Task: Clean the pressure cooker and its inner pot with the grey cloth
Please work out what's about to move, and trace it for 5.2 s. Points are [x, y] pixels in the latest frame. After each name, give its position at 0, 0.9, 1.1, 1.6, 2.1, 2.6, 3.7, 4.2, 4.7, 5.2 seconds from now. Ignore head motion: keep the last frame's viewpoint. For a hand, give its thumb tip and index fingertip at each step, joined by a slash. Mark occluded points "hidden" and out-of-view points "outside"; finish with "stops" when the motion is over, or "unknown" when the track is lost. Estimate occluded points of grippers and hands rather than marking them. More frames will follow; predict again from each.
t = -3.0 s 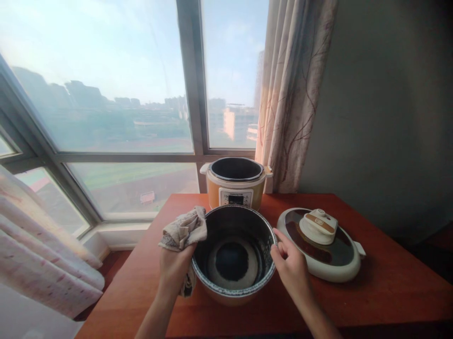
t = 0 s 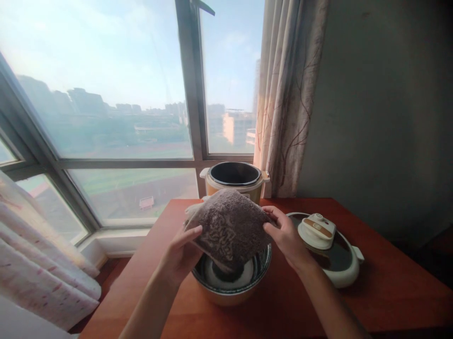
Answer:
grey cloth: [229, 229] [232, 248] [228, 240] [243, 242] [254, 294] [245, 281] [235, 294] [235, 287] [240, 290] [244, 293]
black-lined inner pot: [231, 268] [231, 268] [231, 268] [231, 268] [231, 268] [231, 268] [226, 255] [226, 256] [232, 255] [236, 255]
left hand: [205, 228]/[212, 214] [239, 232]/[240, 219] [233, 219]/[231, 222] [229, 253]/[233, 252] [232, 321]/[249, 312] [210, 287]/[226, 270] [199, 258]/[194, 240] [199, 259]/[200, 245] [203, 251]/[208, 233] [203, 236]/[210, 225]
right hand: [262, 223]/[258, 213] [239, 224]/[234, 201] [239, 232]/[237, 205] [262, 241]/[252, 235] [299, 306]/[274, 298] [283, 276]/[266, 272] outside/[217, 279] [220, 321]/[235, 294] [226, 326]/[242, 296] [233, 329]/[250, 296]

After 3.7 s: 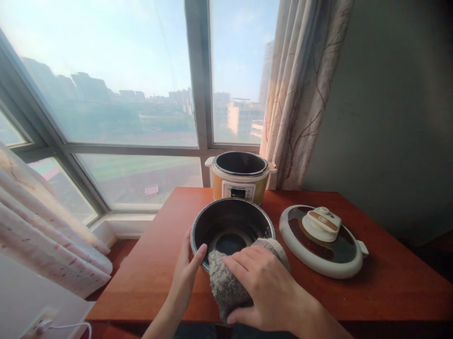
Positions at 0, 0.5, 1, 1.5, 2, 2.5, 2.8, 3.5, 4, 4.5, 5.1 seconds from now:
grey cloth: [239, 278] [238, 271] [244, 275] [248, 277] [247, 276] [249, 281] [253, 285] [236, 271] [246, 274] [244, 273] [240, 273]
black-lined inner pot: [233, 241] [233, 242] [239, 242] [241, 242] [241, 243] [245, 243] [243, 246] [235, 239] [241, 242] [237, 241] [236, 239]
left hand: [204, 243]/[199, 226] [205, 244]/[205, 231] [208, 236]/[213, 219] [209, 222]/[214, 212] [218, 254]/[208, 236] [213, 238]/[222, 216] [212, 230]/[223, 214] [210, 249]/[202, 233] [206, 235]/[215, 215] [209, 240]/[205, 218] [202, 241]/[196, 251]
right hand: [228, 332]/[222, 263] [224, 300]/[238, 278] [230, 306]/[245, 280] [237, 309]/[253, 281] [231, 305]/[246, 280] [240, 315]/[252, 284] [245, 322]/[257, 286] [219, 301]/[233, 275] [237, 307]/[246, 274] [233, 300]/[246, 272] [228, 307]/[237, 272]

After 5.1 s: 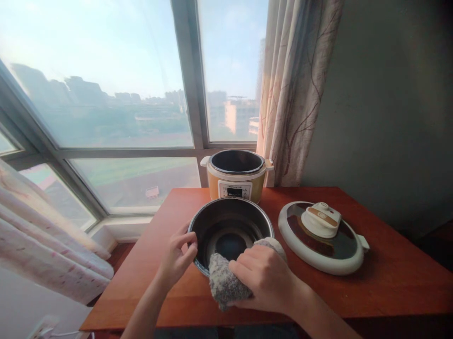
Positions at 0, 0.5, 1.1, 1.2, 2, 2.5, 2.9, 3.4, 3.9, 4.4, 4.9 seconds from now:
grey cloth: [236, 276] [236, 277] [234, 274] [234, 274] [249, 265] [240, 277] [233, 279] [248, 274] [260, 262] [236, 281] [225, 287]
black-lined inner pot: [231, 241] [227, 242] [229, 242] [232, 242] [227, 242] [235, 242] [241, 246] [233, 244] [231, 245] stops
left hand: [197, 244]/[191, 255] [197, 225]/[202, 221] [207, 256]/[208, 253] [204, 255]/[207, 255] [198, 229]/[202, 225] [213, 256]/[211, 266] [205, 253]/[210, 253] [198, 234]/[206, 233] [201, 225]/[206, 223] [206, 251]/[208, 237] [196, 252]/[203, 228]
right hand: [224, 312]/[233, 274] [226, 311]/[235, 275] [219, 304]/[231, 274] [219, 304]/[230, 272] [246, 292]/[247, 263] [220, 295]/[228, 273] [218, 295]/[220, 269] [257, 291]/[248, 268] [273, 276]/[263, 261] [229, 306]/[235, 286] [217, 312]/[221, 289]

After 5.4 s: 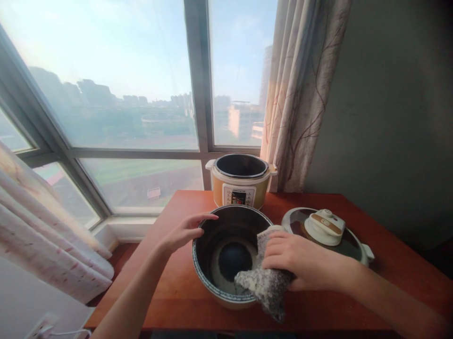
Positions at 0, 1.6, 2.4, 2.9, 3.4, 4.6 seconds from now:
grey cloth: [265, 277] hidden [258, 278] [243, 295] [256, 282] [280, 256]
black-lined inner pot: [235, 256] [234, 258] [234, 251] [236, 254] [236, 249] [235, 242]
left hand: [207, 234]/[218, 220] [204, 245]/[214, 233] [205, 257]/[205, 241] [204, 269]/[209, 244] [203, 249]/[213, 219] [275, 314]/[284, 242]

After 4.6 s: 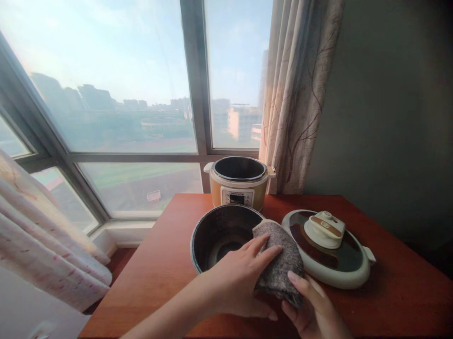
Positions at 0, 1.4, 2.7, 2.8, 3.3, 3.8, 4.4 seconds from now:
grey cloth: [279, 261] hidden hidden [259, 253] [247, 274] stops
black-lined inner pot: [232, 247] [235, 253] stops
right hand: [285, 274]/[285, 265] [273, 238]/[269, 232] [274, 239]/[271, 228] [274, 238]/[271, 227] [271, 230]/[270, 221] [271, 229]/[267, 223] [268, 221]/[264, 218]

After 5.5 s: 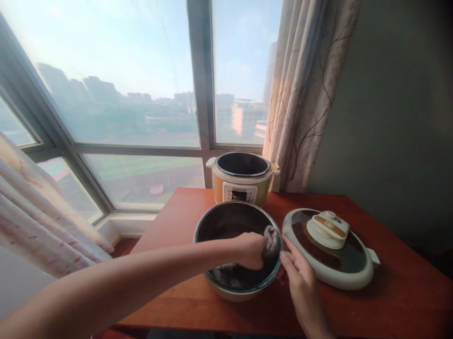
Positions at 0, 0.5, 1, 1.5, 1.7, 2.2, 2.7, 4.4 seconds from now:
grey cloth: hidden [254, 268] [264, 262] [268, 262] [270, 262] [247, 279] [252, 248] [264, 250]
right hand: [281, 249]/[279, 235] [281, 231]/[278, 222] [282, 231]/[277, 223] [282, 231]/[276, 223] [282, 229]/[276, 222] [279, 225]/[276, 219] [285, 259]/[286, 243] [285, 230]/[283, 220]

